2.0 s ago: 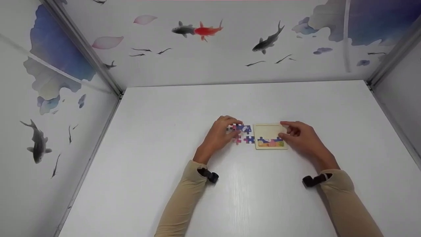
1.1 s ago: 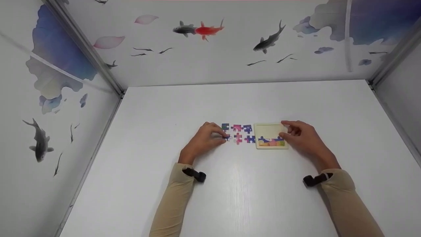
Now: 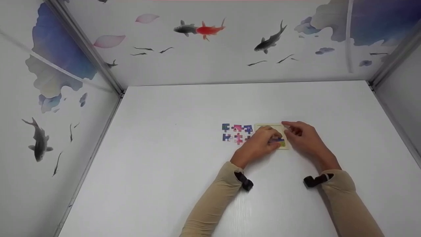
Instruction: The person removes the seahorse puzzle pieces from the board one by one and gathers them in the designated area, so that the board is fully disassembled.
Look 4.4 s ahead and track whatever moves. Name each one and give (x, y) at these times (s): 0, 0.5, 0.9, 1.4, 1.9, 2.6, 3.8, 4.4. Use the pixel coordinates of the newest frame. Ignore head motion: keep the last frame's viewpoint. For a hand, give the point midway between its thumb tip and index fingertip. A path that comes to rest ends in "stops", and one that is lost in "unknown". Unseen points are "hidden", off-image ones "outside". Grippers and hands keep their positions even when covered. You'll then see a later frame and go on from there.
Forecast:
blue and yellow-green puzzle piece: (282, 143) (282, 143) (281, 142) (282, 142) (282, 143) (282, 144) (249, 151) (250, 148)
left hand: (282, 141) (284, 141) (285, 142) (285, 142) (284, 142) (284, 144) (250, 151) (250, 149)

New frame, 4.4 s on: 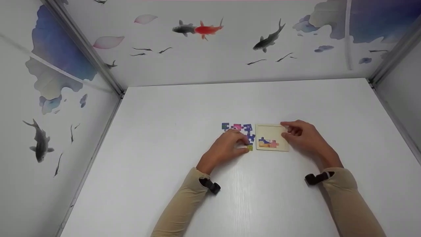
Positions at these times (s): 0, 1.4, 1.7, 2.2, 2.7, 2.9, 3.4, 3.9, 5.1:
pink and orange puzzle piece: (273, 144) (273, 144) (273, 144) (274, 144) (275, 144) (274, 144) (274, 146) (256, 139) (239, 146)
left hand: (250, 148) (277, 145) (278, 144) (278, 144) (279, 143) (279, 144) (280, 146) (261, 138) (242, 145)

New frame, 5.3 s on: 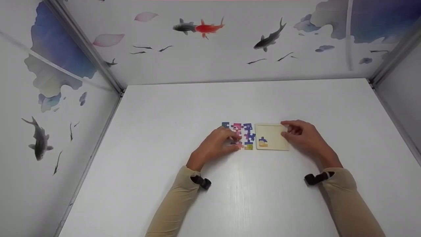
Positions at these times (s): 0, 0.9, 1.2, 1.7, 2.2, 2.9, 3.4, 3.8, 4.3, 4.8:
blue and orange puzzle piece: (263, 142) (263, 142) (263, 142) (265, 140) (263, 140) (264, 141) (262, 141) (246, 142) (231, 142) (224, 146)
left hand: (242, 144) (275, 143) (272, 142) (271, 143) (269, 142) (269, 144) (267, 144) (252, 142) (237, 144) (227, 147)

